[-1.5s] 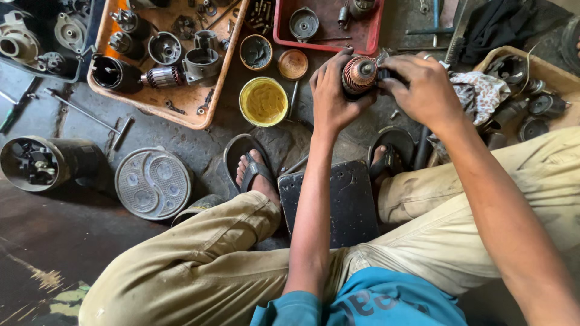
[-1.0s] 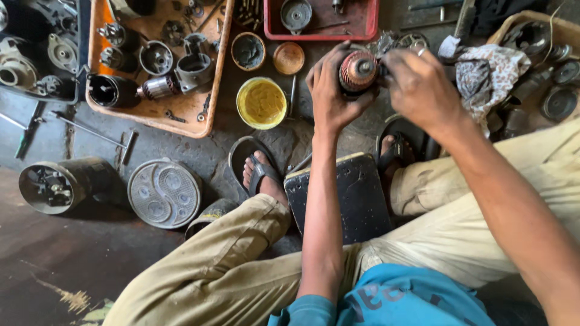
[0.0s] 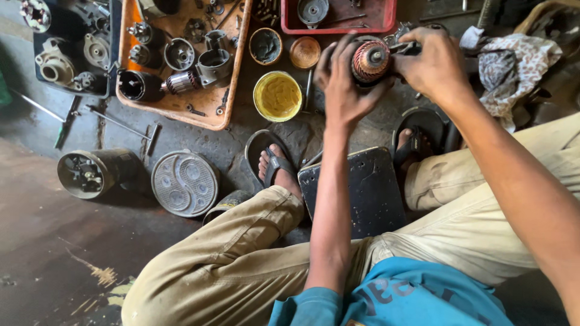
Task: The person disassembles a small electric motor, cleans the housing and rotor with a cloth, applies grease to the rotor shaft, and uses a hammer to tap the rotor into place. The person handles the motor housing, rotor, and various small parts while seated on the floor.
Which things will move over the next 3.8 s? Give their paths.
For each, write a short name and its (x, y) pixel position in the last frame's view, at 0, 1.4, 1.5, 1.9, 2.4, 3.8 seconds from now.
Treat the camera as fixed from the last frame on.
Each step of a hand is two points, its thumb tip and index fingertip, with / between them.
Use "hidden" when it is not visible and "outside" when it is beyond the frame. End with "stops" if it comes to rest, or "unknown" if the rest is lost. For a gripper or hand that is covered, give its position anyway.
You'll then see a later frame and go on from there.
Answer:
steel valve-shaped tapping tool: (308, 91) (465, 74) (441, 68) (446, 64) (431, 69) (450, 72)
left hand: (383, 84)/(353, 45) (378, 82)/(351, 36) (388, 77)/(359, 33) (392, 63)/(352, 46) stops
right hand: (390, 56)/(402, 35) (460, 103)/(456, 102) (440, 96)/(437, 97) (435, 92)/(433, 94) (432, 95)/(432, 101) (429, 99)/(430, 104)

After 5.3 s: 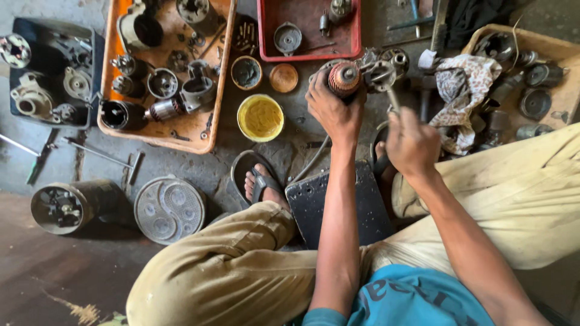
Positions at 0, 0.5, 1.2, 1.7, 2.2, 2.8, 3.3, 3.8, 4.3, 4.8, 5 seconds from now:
steel valve-shaped tapping tool: (392, 94) (383, 94) (393, 89) (408, 97) (425, 90) (404, 87) (395, 84) (386, 87) (398, 94) (409, 95) (380, 102)
left hand: (363, 88)/(327, 68) (361, 88)/(323, 69) (360, 86)/(322, 68) (359, 85)/(322, 70) (358, 82)/(321, 69) (365, 96)/(326, 70) (357, 103)/(330, 63) (359, 103)/(333, 62) (356, 106)/(333, 64) stops
right hand: (396, 114)/(399, 115) (392, 112)/(393, 116) (393, 108)/(393, 115) (389, 114)/(390, 114) (407, 112)/(405, 113) (409, 111)/(408, 105) (416, 90)/(417, 89) (403, 93)/(404, 92) (408, 102)/(411, 99) (407, 108)/(410, 106) (401, 112)/(402, 110)

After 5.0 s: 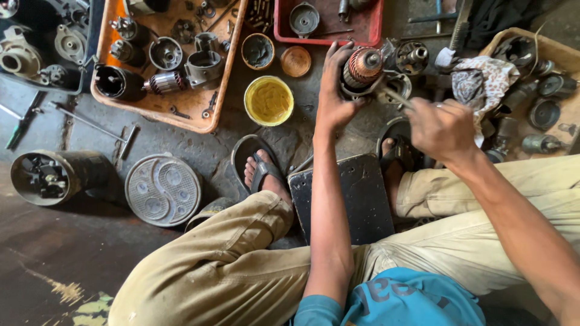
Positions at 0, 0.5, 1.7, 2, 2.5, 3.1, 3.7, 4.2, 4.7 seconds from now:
copper-wound rotor in metal end housing: (362, 69) (362, 69) (364, 63) (364, 63) (364, 63) (364, 63) (364, 63) (364, 63) (353, 82)
steel valve-shaped tapping tool: (395, 96) (414, 93) (488, 54) (444, 117) (458, 152) (474, 109) (433, 121) (411, 127) (411, 127)
small metal plunger with spring: (344, 12) (344, 12) (344, 12) (344, 12) (326, 8) (374, 44) (412, 31) (428, 61) (413, 72)
left hand: (368, 99)/(352, 51) (367, 98)/(351, 52) (301, 75)/(285, 65) (324, 14)/(319, 11) (335, 17)/(326, 3) (353, 59)/(391, 27) (442, 39)/outside (364, 83)/(342, 21) (360, 109)/(351, 47)
right hand: (416, 109)/(417, 107) (423, 110)/(426, 109) (507, 58)/(512, 52) (471, 115)/(480, 119) (494, 173)/(493, 169) (495, 104)/(491, 96) (445, 81)/(445, 14) (431, 77)/(429, 55) (411, 87)/(415, 62)

